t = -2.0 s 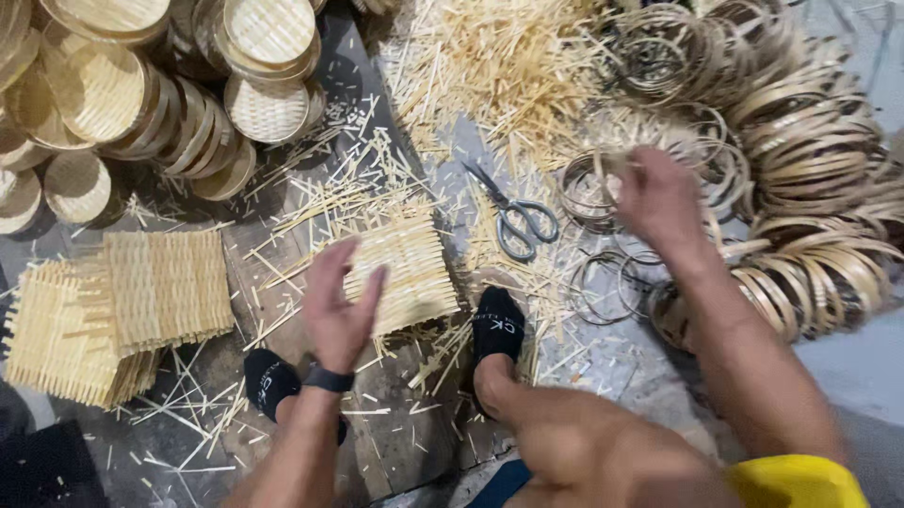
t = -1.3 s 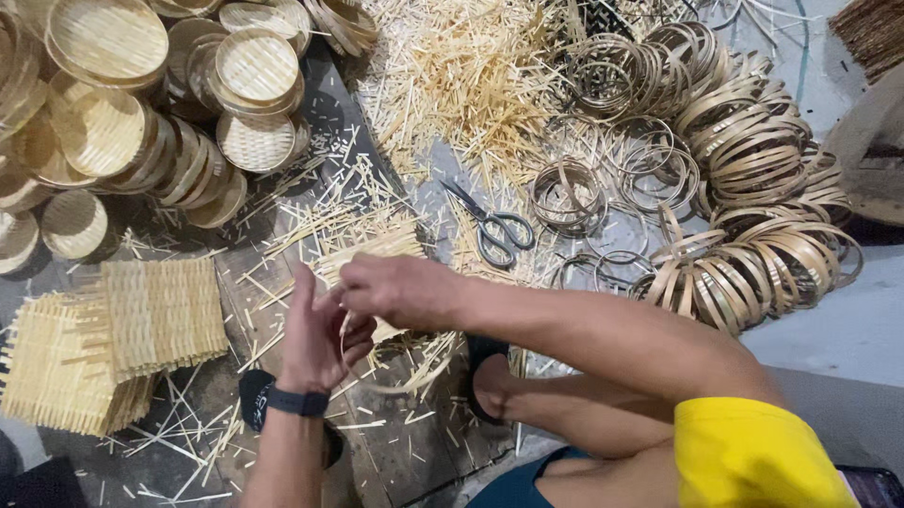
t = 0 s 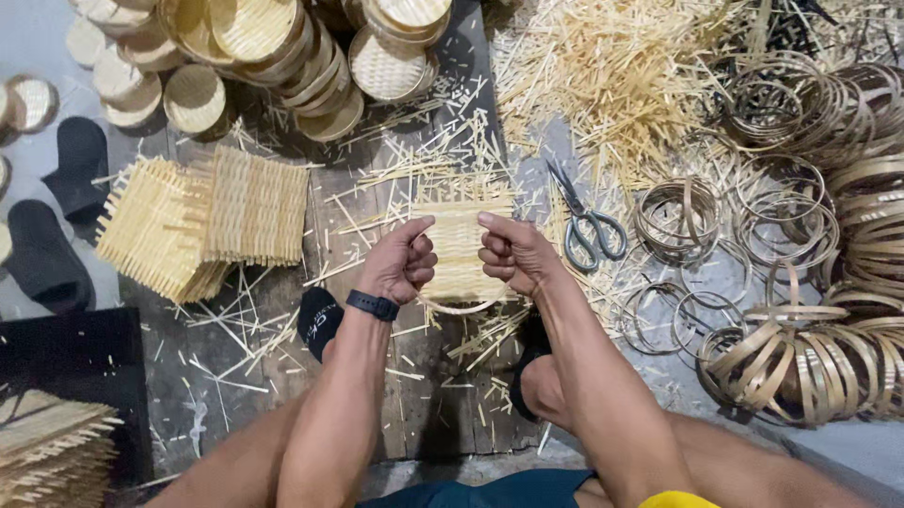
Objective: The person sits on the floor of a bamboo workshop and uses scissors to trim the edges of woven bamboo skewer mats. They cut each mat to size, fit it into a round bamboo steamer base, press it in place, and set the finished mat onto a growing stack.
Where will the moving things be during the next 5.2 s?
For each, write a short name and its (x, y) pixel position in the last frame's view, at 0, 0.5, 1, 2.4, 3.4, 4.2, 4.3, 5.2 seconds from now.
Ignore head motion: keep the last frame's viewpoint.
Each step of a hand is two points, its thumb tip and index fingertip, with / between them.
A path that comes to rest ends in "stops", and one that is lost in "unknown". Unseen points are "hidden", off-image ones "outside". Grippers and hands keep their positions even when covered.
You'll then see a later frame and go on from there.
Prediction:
large metal scissors: (581, 217) (581, 217) (581, 217) (581, 217) (581, 217) (581, 217) (581, 217) (604, 363)
woven bamboo mat: (460, 250) (460, 250) (460, 250) (460, 250) (501, 443) (518, 425) (523, 391) (446, 372)
thin bamboo ring: (460, 268) (398, 336) (353, 456) outside outside outside outside (408, 462)
left hand: (432, 214)/(416, 235) (333, 320)/(328, 322) (296, 453)/(291, 436) outside outside outside outside/(574, 474) (449, 497)/(424, 452)
right hand: (484, 215)/(503, 236) (447, 332)/(456, 319) (405, 450)/(420, 431) outside outside outside outside (622, 437)/(647, 397)

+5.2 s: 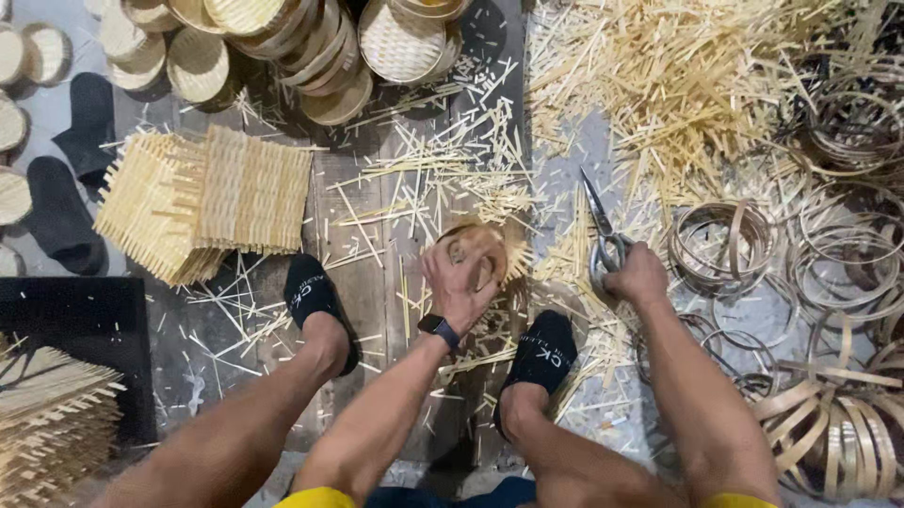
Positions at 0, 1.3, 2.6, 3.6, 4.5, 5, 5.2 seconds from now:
large metal scissors: (607, 237) (555, 299) (560, 277) (554, 275) (536, 250) (534, 241) (552, 239)
woven bamboo mat: (483, 251) (476, 288) (480, 280) (465, 252) (468, 248) (467, 240) (467, 235)
thin bamboo ring: (472, 254) (475, 293) (478, 284) (463, 257) (460, 251) (462, 241) (463, 236)
round wooden mold with block handle: (472, 251) (475, 295) (481, 284) (465, 258) (460, 251) (462, 241) (463, 236)
left hand: (494, 280)/(483, 247) (494, 312)/(454, 284) (494, 309)/(474, 261) (486, 277)/(452, 226) (482, 286)/(483, 235) (470, 272)/(462, 216) (460, 269)/(467, 214)
right hand: (611, 281)/(633, 258) (556, 343)/(582, 328) (573, 297)/(593, 282) (553, 293)/(584, 273) (550, 265)/(577, 254) (553, 250)/(574, 233) (564, 241)/(581, 228)

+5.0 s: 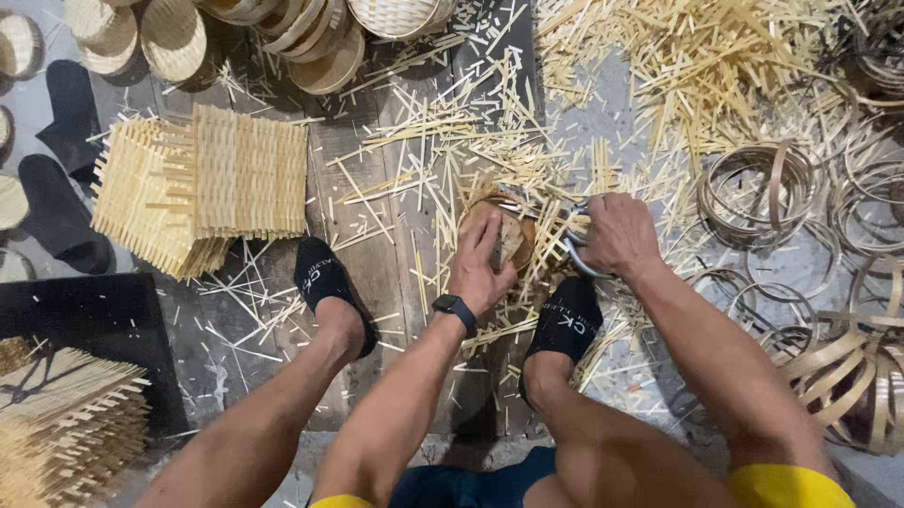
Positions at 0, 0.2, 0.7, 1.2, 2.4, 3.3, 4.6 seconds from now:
large metal scissors: (561, 222) (581, 219) (587, 205) (582, 199) (681, 272) stops
woven bamboo mat: (503, 236) (503, 231) (498, 227) (492, 224) (490, 221) (500, 196) outside
thin bamboo ring: (497, 237) (498, 232) (497, 227) (491, 224) (490, 221) (500, 196) outside
round wooden mold with block handle: (497, 237) (499, 232) (497, 226) (491, 223) (491, 223) (500, 194) (609, 303)
handful of bamboo offcuts: hidden hidden (556, 273) (556, 273) (657, 77) hidden hidden
left hand: (507, 267)/(496, 212) (497, 264)/(503, 210) (510, 257)/(518, 219) (510, 260)/(523, 233) (479, 190)/(478, 177) (475, 215)/(479, 214) (481, 115)/(486, 108)
right hand: (587, 237)/(608, 218) (598, 228)/(615, 214) (595, 226)/(625, 203) (582, 221)/(618, 202) (626, 131)/(618, 122) (529, 208)/(530, 215) (630, 302)/(611, 296)

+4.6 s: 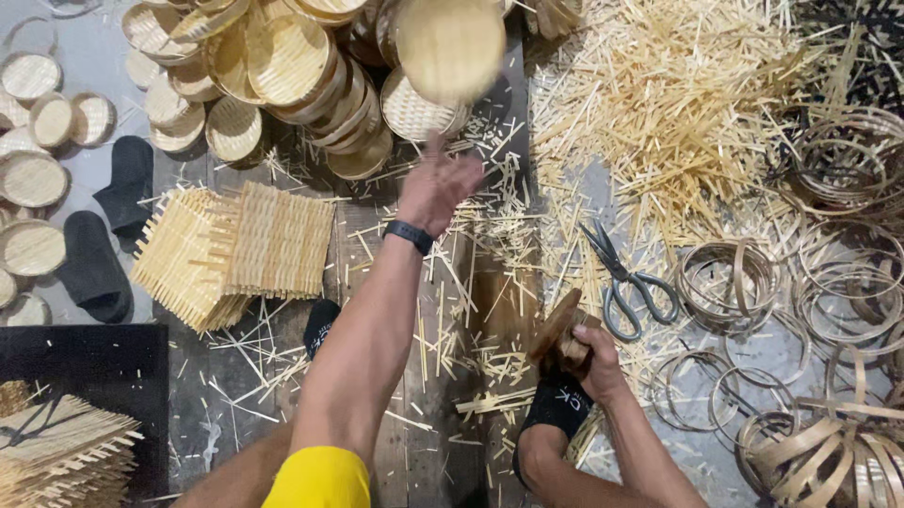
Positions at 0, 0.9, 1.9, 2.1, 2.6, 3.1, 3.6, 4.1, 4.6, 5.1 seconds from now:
woven bamboo mat: (449, 45) (467, 76) hidden hidden hidden hidden hidden hidden hidden hidden
thin bamboo ring: (449, 45) (467, 76) hidden hidden hidden hidden hidden hidden hidden hidden
round wooden mold with block handle: (559, 329) (493, 342) (492, 341) hidden hidden hidden hidden hidden hidden hidden
woven bamboo mat: (280, 241) (291, 270) (336, 259) (466, 309) (495, 340) (488, 338) (548, 272) stops
woven bamboo mat with long fringe: hidden hidden (384, 290) (405, 214) stops
thin bamboo ring: hidden hidden hidden hidden hidden hidden hidden (721, 394) (670, 424) (699, 419)
left hand: (438, 146)/(447, 147) (300, 299)/(274, 323) (285, 289)/(283, 290) (407, 313)/(405, 312) (457, 348)/(450, 343) (465, 358)/(445, 323) (465, 366)/(493, 339) (527, 315)/(516, 290) (601, 339)/(615, 346) (592, 265)/(608, 346)
right hand: (582, 331)/(564, 327) (528, 353)/(522, 349) (552, 345)/(543, 349) (554, 342)/(540, 330) (527, 355)/(534, 346) (523, 353)/(533, 350) (677, 311)/(691, 309) (724, 346)/(705, 345) (655, 369)/(664, 346) (640, 349)/(646, 345)

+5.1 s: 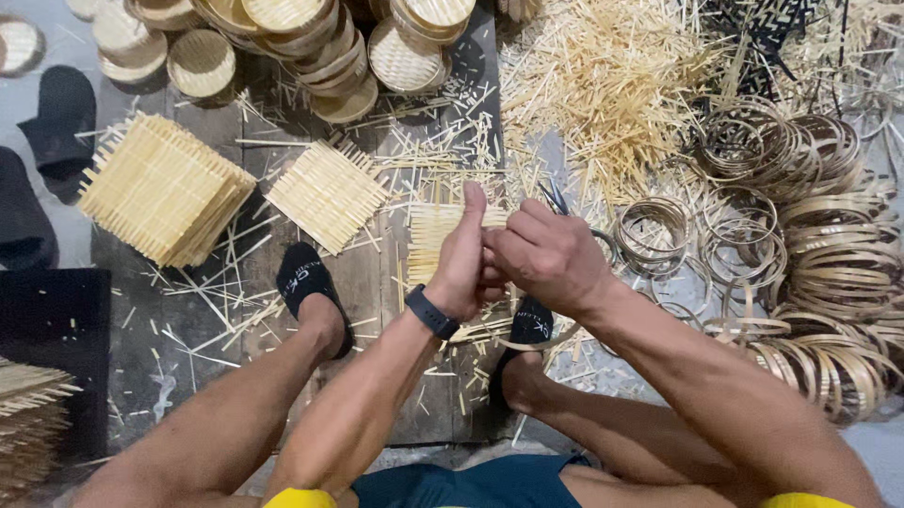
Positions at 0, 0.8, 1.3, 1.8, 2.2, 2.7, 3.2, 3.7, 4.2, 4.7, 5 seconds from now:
woven bamboo mat: (445, 244) (445, 244) (445, 244) (445, 244) (445, 244) (445, 244) (445, 244) (464, 238) (462, 239) (463, 250) (500, 220)
thin bamboo ring: (531, 294) (472, 235) (458, 224) (458, 229) (456, 236) (457, 228) (458, 227) (460, 235) (461, 237) (462, 254) (497, 220)
left hand: (463, 189)/(476, 254) (433, 174)/(415, 195) (423, 187)/(415, 188) (423, 224)/(417, 218) (423, 229)/(417, 224) (426, 222)/(419, 217) (427, 216)/(420, 213) (462, 192)/(463, 189) (464, 197)/(459, 199) (448, 206)/(450, 209) (484, 231)/(487, 215)
right hand: (490, 243)/(493, 238) (500, 174)/(515, 201) (500, 209)/(497, 205) (493, 222)/(498, 213) (490, 228)/(496, 220) (491, 222)/(496, 215) (488, 219)/(494, 213) (451, 262)/(450, 280) (484, 212)/(489, 223) (518, 199)/(512, 220) (634, 193)/(648, 203)

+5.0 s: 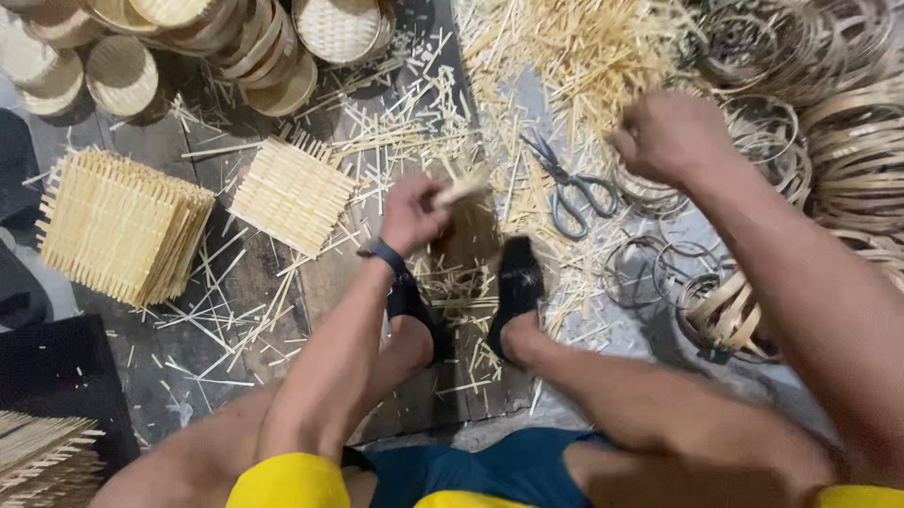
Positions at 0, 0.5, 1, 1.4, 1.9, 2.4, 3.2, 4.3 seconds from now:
large metal scissors: (564, 182) (536, 189) (501, 239) (468, 259) (484, 253) (486, 250) (469, 255) (474, 250)
round wooden mold with block handle: (455, 206) (428, 231) (408, 247) (407, 249) (415, 255) (418, 262) (416, 267) (404, 267)
woven bamboo mat: (460, 190) (429, 228) (410, 246) (412, 246) (420, 253) (420, 260) (417, 264) (407, 267)
thin bamboo ring: (458, 192) (427, 234) (408, 249) (409, 250) (415, 257) (418, 264) (415, 268) (403, 268)
left hand: (444, 207)/(443, 189) (434, 256)/(404, 221) (425, 274)/(409, 225) (419, 271)/(395, 228) (429, 274)/(400, 237) (415, 286)/(409, 241) (433, 279)/(400, 251) (418, 283)/(398, 251)
right hand: (607, 136)/(627, 144) (541, 227)/(562, 199) (483, 266)/(492, 274) (453, 285)/(463, 287) (496, 264)/(514, 254) (495, 261)/(512, 245) (486, 269)/(503, 249) (487, 265)/(498, 241)

